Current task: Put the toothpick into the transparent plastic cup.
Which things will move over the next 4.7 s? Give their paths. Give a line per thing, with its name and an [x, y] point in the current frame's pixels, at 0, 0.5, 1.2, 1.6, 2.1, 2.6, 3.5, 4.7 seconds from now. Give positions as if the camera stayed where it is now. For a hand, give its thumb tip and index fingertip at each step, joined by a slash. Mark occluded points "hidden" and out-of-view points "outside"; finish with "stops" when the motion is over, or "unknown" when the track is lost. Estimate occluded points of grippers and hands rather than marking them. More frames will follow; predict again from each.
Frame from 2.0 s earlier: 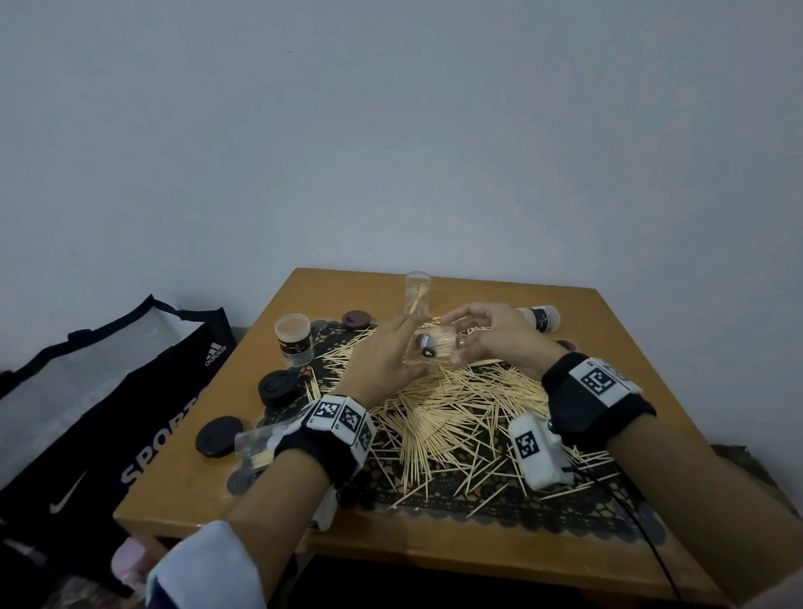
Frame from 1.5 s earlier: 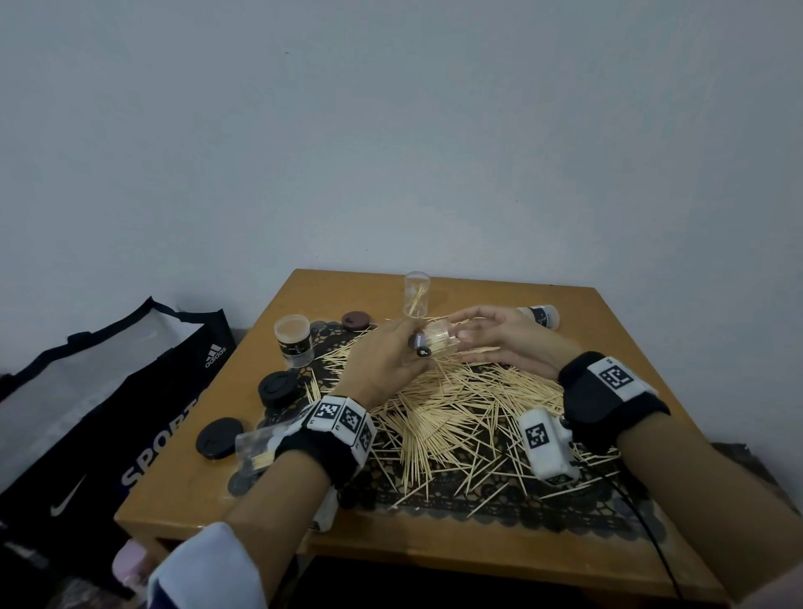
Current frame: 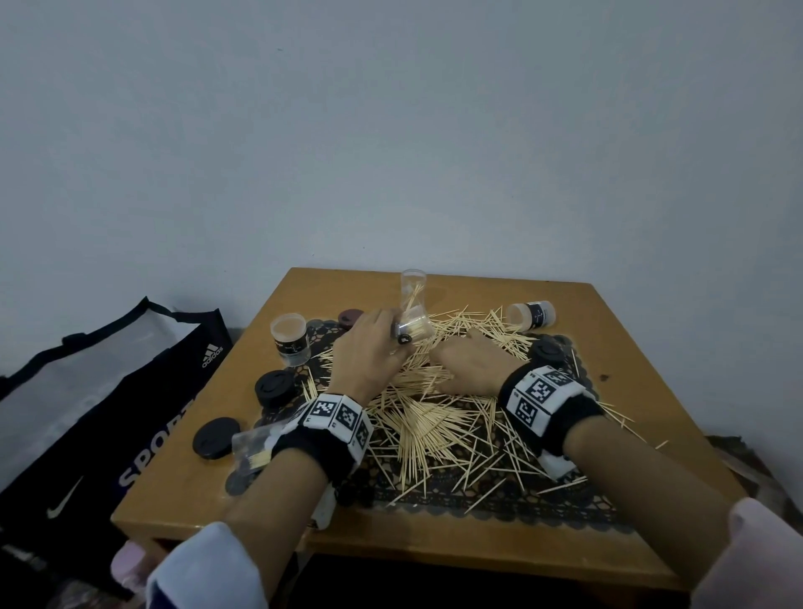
clear plastic toothpick cup with black label: [412, 326] [404, 315] [404, 315] [419, 327] [425, 329] stops
bunch of wooden toothpicks: hidden [450, 345] [458, 303] [476, 284] [454, 292] [449, 303] [438, 317] [436, 319]
left hand: [414, 344]/[398, 314] [410, 333]/[389, 306] [413, 331]/[388, 309] [431, 343]/[410, 317] [438, 346]/[417, 316] stops
right hand: [433, 382]/[431, 363] [455, 359]/[450, 357] [450, 316]/[444, 320] [472, 272]/[462, 281] [448, 281]/[436, 284] [435, 286]/[419, 301] [449, 285]/[422, 286] [446, 298]/[446, 286]

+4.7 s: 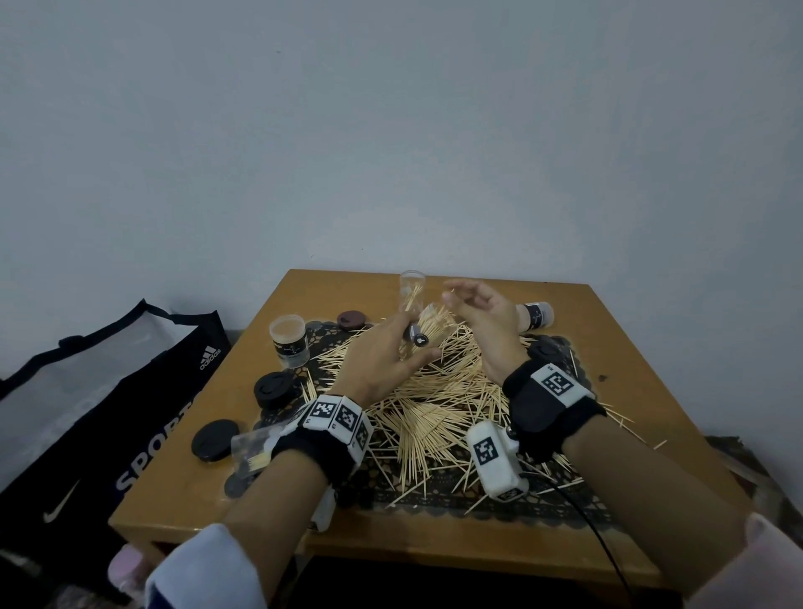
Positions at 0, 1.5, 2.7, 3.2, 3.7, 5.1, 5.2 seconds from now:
clear plastic toothpick cup with black label: [427, 330] [424, 334] [432, 347] [431, 348] [430, 349] [437, 354] [437, 356]
left hand: [442, 346]/[421, 317] [431, 353]/[413, 294] [435, 367]/[425, 327] [435, 369]/[424, 330] [433, 371]/[424, 332] [441, 375]/[430, 339] [442, 376]/[433, 341]
right hand: [444, 299]/[445, 287] [440, 344]/[436, 316] [488, 395]/[476, 353] [466, 390]/[463, 318] [467, 382]/[460, 364] [477, 348]/[453, 314] [473, 347]/[455, 325]

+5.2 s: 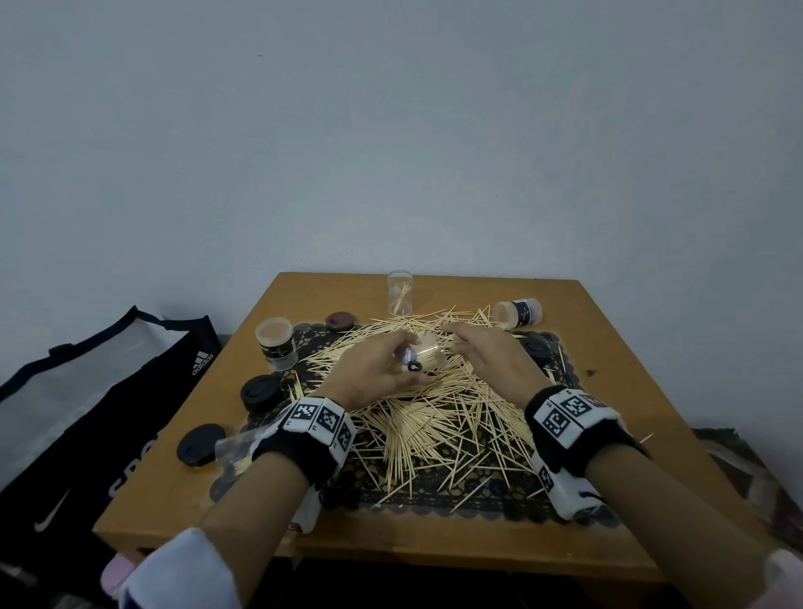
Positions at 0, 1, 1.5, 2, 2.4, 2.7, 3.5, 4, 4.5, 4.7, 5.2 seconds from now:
clear plastic toothpick cup with black label: [423, 355] [427, 362] [430, 364] [427, 360] [430, 364] [430, 364] [422, 350] [405, 330] [408, 338] stops
small pinch of toothpicks: hidden hidden hidden hidden hidden hidden hidden hidden hidden [452, 377] [457, 332]
left hand: [428, 375]/[419, 340] [432, 382]/[424, 347] [435, 387]/[429, 352] [434, 379]/[425, 347] [437, 386]/[430, 349] [437, 385]/[431, 350] [430, 368]/[417, 339] [423, 345]/[401, 327] [425, 352]/[403, 329] [423, 354]/[402, 327] [415, 351]/[395, 321]
right hand: [459, 344]/[441, 324] [452, 343]/[438, 328] [449, 353]/[448, 337] [454, 343]/[440, 343] [448, 345]/[456, 341] [444, 342]/[457, 340] [462, 340]/[442, 294] [443, 391]/[431, 358] [457, 384]/[445, 377] [454, 379]/[455, 380] [465, 339]/[455, 335]

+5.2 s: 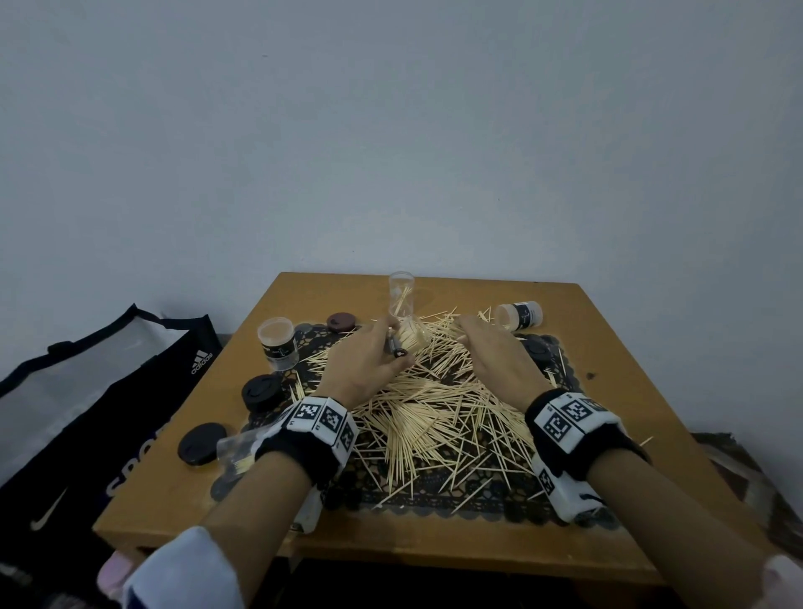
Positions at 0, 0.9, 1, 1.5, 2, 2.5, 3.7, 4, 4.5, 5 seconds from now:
clear plastic toothpick cup with black label: [406, 339] [427, 360] [428, 360] [429, 357] [431, 360] [432, 361] [415, 342] [411, 337] [409, 337] [405, 334]
small pinch of toothpicks: [459, 334] [453, 340] [452, 341] [449, 344] [454, 348] [451, 351] hidden hidden hidden hidden
left hand: [417, 352]/[397, 322] [433, 375]/[422, 346] [435, 376]/[422, 346] [440, 375]/[426, 349] [439, 378]/[425, 351] [442, 380]/[431, 350] [431, 355]/[411, 335] [426, 349]/[404, 326] [426, 351]/[401, 326] [417, 348]/[395, 318]
right hand: [467, 341]/[457, 337] [473, 350]/[444, 318] [469, 351]/[444, 329] [464, 353]/[440, 340] [464, 345]/[449, 338] [474, 361]/[438, 318] [470, 353]/[423, 315] [441, 364]/[435, 330] [434, 405]/[436, 382] [434, 375]/[441, 375]

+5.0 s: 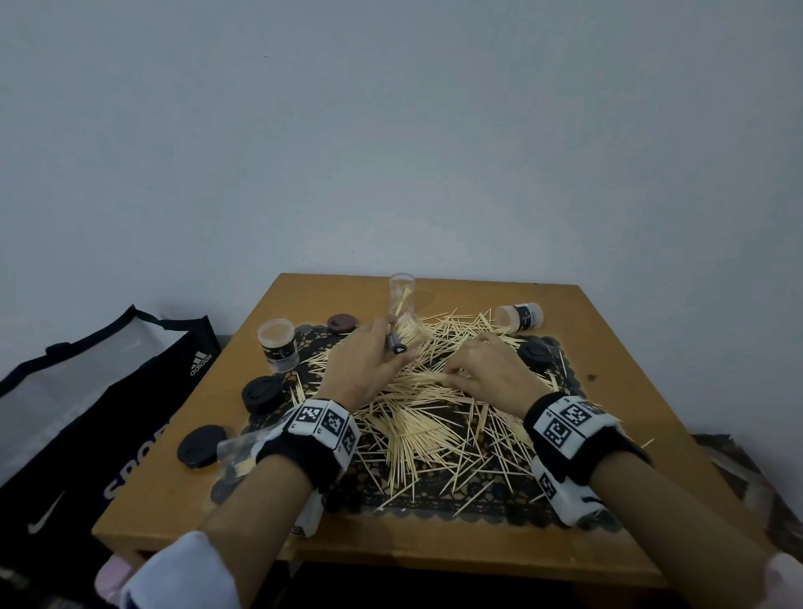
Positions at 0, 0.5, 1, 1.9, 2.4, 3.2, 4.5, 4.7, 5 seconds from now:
clear plastic toothpick cup with black label: [405, 335] [398, 337] [418, 349] [429, 362] [426, 356] [429, 359] [418, 341] stops
small pinch of toothpicks: [440, 378] [456, 329] [448, 344] [446, 352] [450, 349] [453, 344] hidden hidden hidden
left hand: [418, 350]/[396, 319] [405, 351]/[389, 319] [423, 365]/[415, 328] [437, 378]/[427, 340] [435, 372]/[423, 344] [440, 376]/[427, 343] [432, 355]/[414, 337] stops
right hand: [435, 376]/[442, 377] [457, 329]/[461, 334] [459, 341]/[463, 350] [454, 346]/[435, 318] [452, 349]/[440, 341] [473, 351]/[443, 324] [457, 360]/[434, 303] [455, 356]/[432, 308] [460, 358]/[431, 314]

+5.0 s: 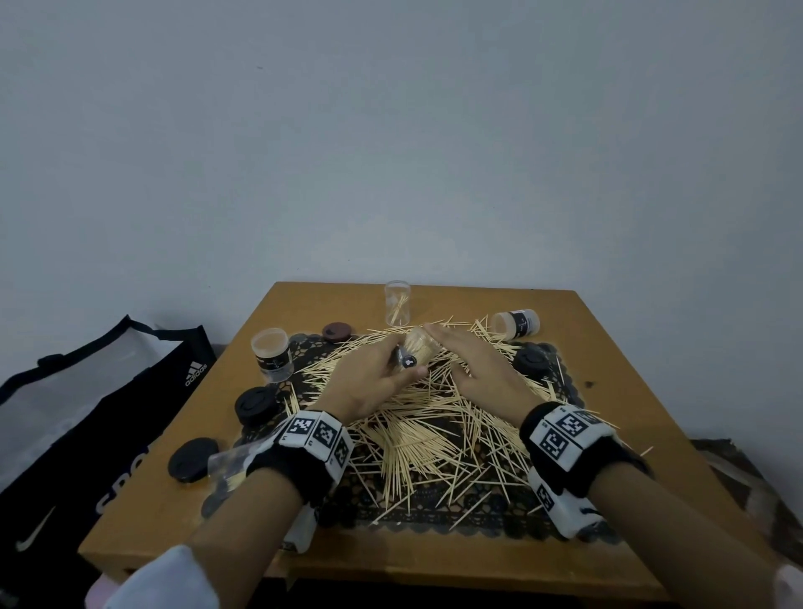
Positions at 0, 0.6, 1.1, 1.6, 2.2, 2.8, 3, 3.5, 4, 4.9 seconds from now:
clear plastic toothpick cup with black label: [417, 349] [400, 342] [399, 346] [389, 342] [394, 347] [412, 356] [423, 369] [422, 365] [421, 357] [422, 356]
small pinch of toothpicks: hidden hidden [439, 398] [431, 359] [458, 332] [441, 353] [440, 359] [438, 354] [444, 349] [441, 343]
left hand: [429, 365]/[410, 344] [410, 357]/[389, 322] [410, 361]/[390, 327] [394, 357]/[379, 322] [403, 366]/[389, 329] [420, 375]/[406, 336] [427, 385]/[419, 346] [431, 383]/[421, 355] [429, 375]/[415, 344] [430, 373]/[415, 345]
right hand: [456, 366]/[426, 322] [429, 411]/[422, 385] [433, 397]/[442, 395] [433, 360]/[437, 365] [458, 332]/[461, 342] [452, 349]/[458, 359] [444, 360]/[445, 360] [442, 349]/[432, 351] [452, 347]/[444, 337] [445, 342]/[440, 334]

